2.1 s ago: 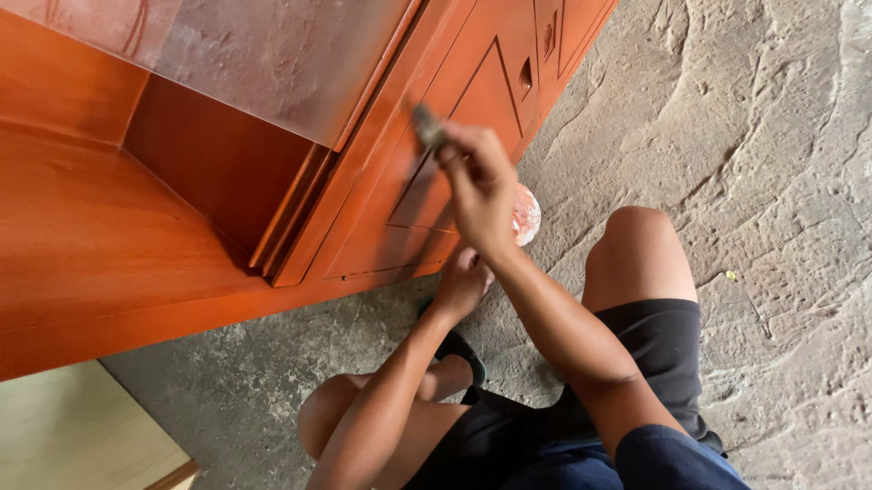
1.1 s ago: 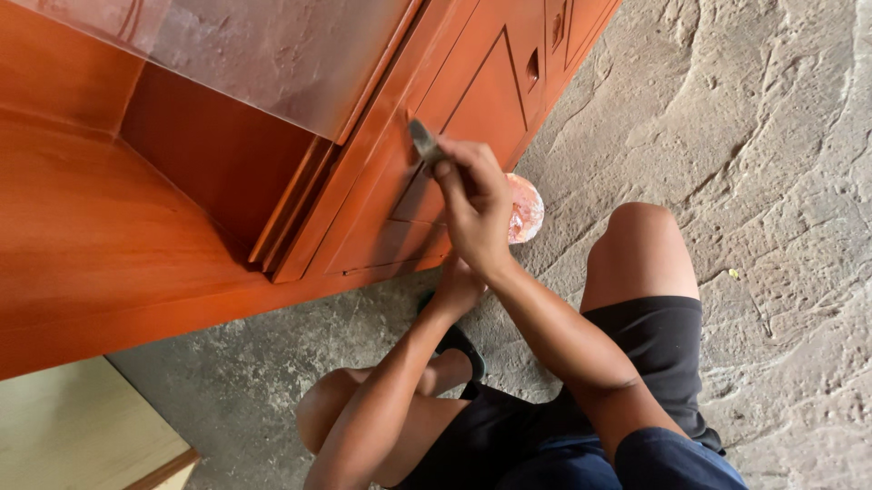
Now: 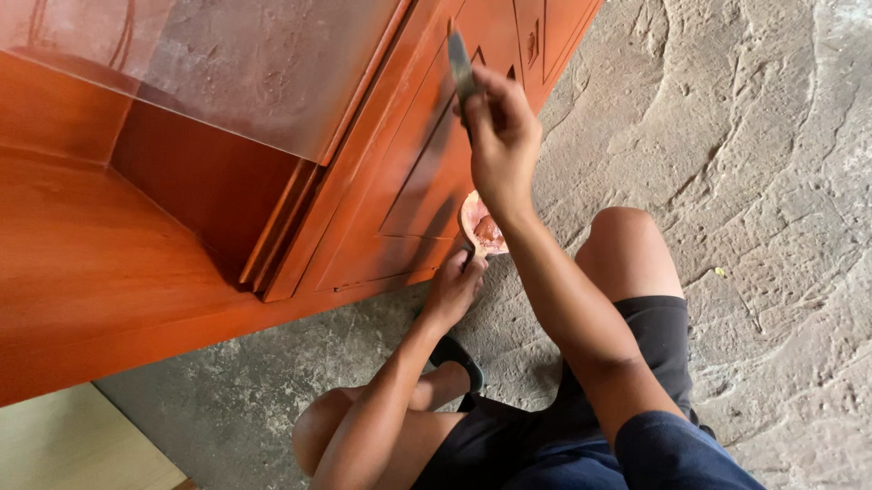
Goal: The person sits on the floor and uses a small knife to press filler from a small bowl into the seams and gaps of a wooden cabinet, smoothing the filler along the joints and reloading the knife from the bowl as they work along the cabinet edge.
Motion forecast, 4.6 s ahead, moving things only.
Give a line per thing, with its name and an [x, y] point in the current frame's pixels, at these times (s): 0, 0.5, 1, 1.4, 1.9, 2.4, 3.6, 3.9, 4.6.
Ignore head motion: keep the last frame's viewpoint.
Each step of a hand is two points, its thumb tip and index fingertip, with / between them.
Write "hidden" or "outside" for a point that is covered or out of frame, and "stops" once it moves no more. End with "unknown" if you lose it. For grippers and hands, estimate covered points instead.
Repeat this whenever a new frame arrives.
small knife with dark handle: [466, 86] [405, 166] [576, 214] [565, 227] [535, 247] [574, 218] [636, 198] [608, 228] [557, 288]
small handled bowl of filler: [489, 222] [499, 223] [504, 212] [509, 217] [481, 260] [487, 267] [509, 259] [499, 219] [496, 230]
left hand: [481, 259]/[485, 271] [487, 265]/[488, 258] [491, 265]/[496, 273] [496, 274]/[497, 281] [475, 315]/[482, 317] [482, 325]/[490, 328] [507, 288]/[506, 299] [497, 272]/[506, 271] [493, 298]/[500, 284]
right hand: [471, 98]/[468, 78] [418, 180]/[411, 163] [582, 231]/[580, 207] [583, 241]/[567, 220] [565, 260]/[535, 248] [582, 237]/[562, 221] [628, 213]/[630, 198] [610, 243]/[616, 224] [568, 299]/[553, 282]

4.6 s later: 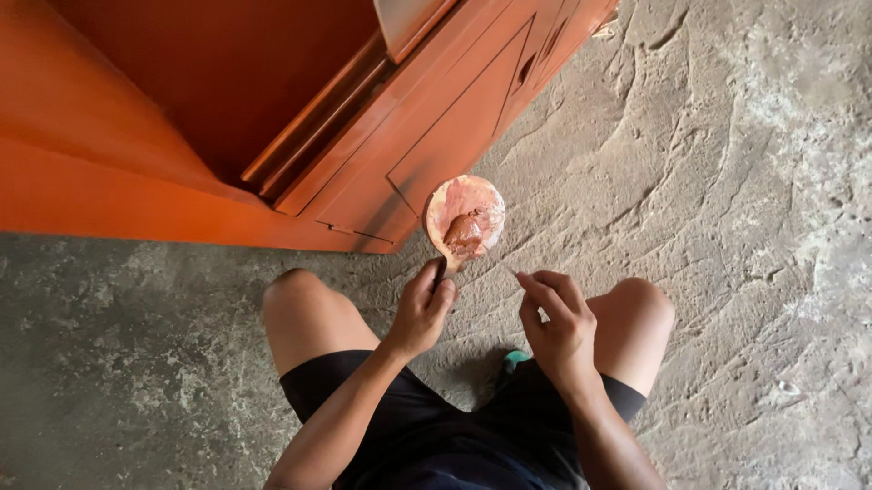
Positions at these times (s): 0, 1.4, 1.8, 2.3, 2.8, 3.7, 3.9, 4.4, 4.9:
small knife with dark handle: [523, 280] [503, 283] [495, 285] [477, 277] [414, 178] [385, 166] [389, 160] [376, 162] [378, 163]
small handled bowl of filler: [466, 216] [456, 226] [454, 224] [434, 220] [456, 236] [444, 244] stops
left hand: [451, 283]/[458, 271] [446, 291]/[450, 277] [443, 290]/[450, 274] [423, 275]/[432, 270] [442, 264]/[440, 244] [441, 268]/[443, 272] [437, 267]/[438, 273] [433, 267]/[433, 270] [425, 262]/[439, 275]
right hand: [530, 293]/[522, 274] [505, 295]/[499, 277] [497, 295]/[490, 276] [485, 287]/[483, 270] [416, 200]/[421, 185] [384, 197]/[388, 162] [378, 191]/[384, 161] [369, 195]/[381, 161] [368, 203]/[379, 166]

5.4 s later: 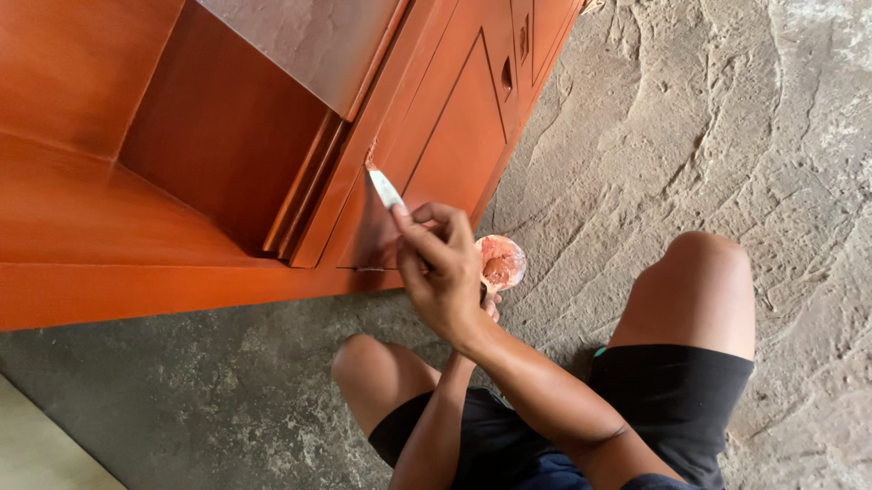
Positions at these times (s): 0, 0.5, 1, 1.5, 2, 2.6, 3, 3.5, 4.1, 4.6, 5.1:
small knife with dark handle: [398, 208] [402, 201] [407, 194] [410, 189] [391, 208] [395, 211] [386, 215] [402, 208] [407, 201] [409, 198] [409, 192]
right hand: [401, 240]/[395, 211] [407, 229]/[402, 199] [410, 222]/[406, 194] [417, 215]/[412, 189] [397, 243]/[394, 210] [399, 241]/[398, 211] [390, 246]/[390, 218] [417, 231]/[408, 205] [418, 226]/[407, 200] [415, 226]/[407, 199] [418, 218]/[412, 192]

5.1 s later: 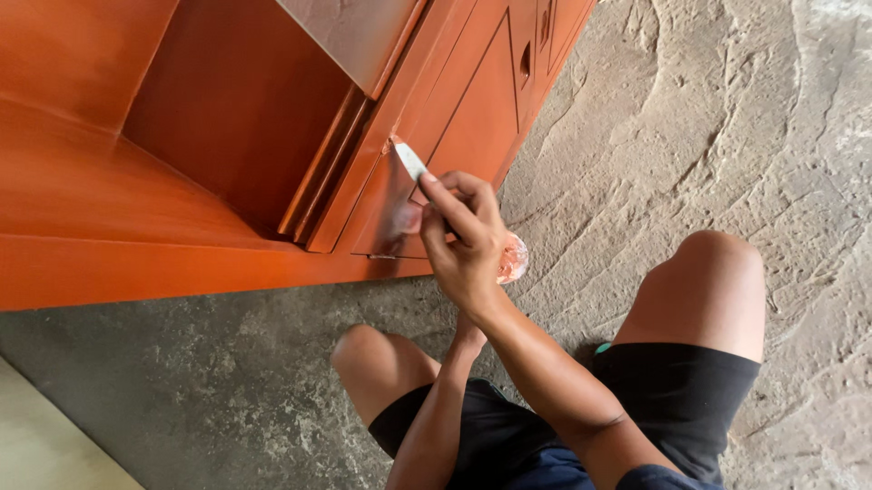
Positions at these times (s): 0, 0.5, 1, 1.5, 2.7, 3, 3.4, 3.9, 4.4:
small knife with dark handle: [422, 178] [425, 173] [435, 176] [416, 199] [409, 204] [406, 198] [412, 205] [415, 193] [416, 184]
right hand: [430, 206]/[426, 178] [434, 202]/[430, 171] [441, 192]/[436, 162] [423, 212]/[416, 182] [415, 235]/[410, 205] [417, 225]/[412, 197] [415, 229]/[412, 202] [421, 219]/[417, 192] [423, 209]/[419, 186]

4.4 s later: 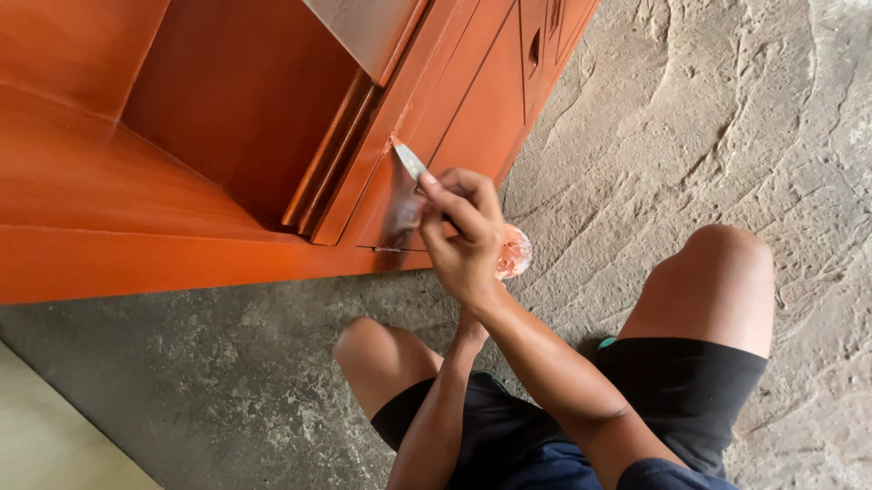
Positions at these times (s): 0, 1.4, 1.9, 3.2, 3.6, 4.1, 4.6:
small knife with dark handle: [421, 176] [425, 164] [434, 151] [419, 196] [416, 191] [414, 189] [421, 189]
right hand: [428, 202]/[424, 178] [430, 193]/[430, 166] [439, 181]/[437, 150] [424, 221]/[420, 196] [426, 216]/[422, 191] [421, 218]/[419, 193] [424, 212]/[422, 190]

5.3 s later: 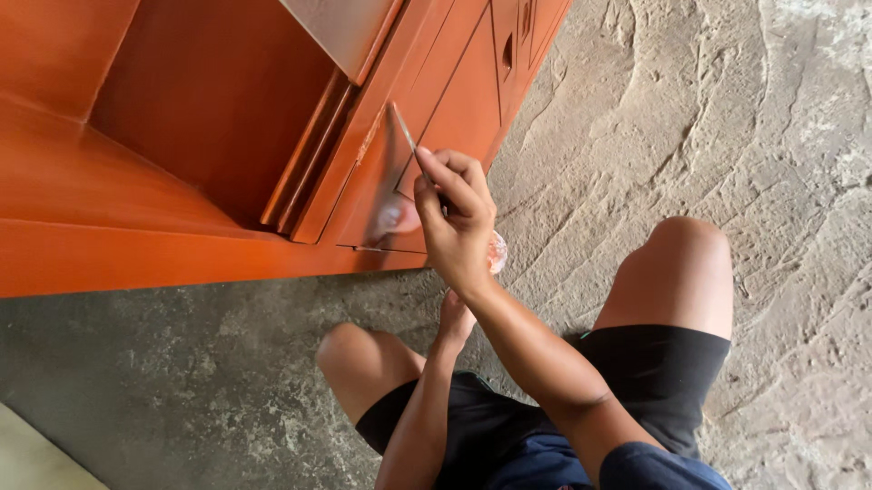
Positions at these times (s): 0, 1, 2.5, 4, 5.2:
small knife with dark handle: [416, 152] [428, 180] [430, 124] [421, 149] [407, 170]
small handled bowl of filler: [489, 253] hidden [474, 254] stops
right hand: [421, 182]/[420, 155] [434, 193]/[427, 171] [437, 136]/[432, 110] [424, 159]/[421, 136] [414, 182]/[407, 163]

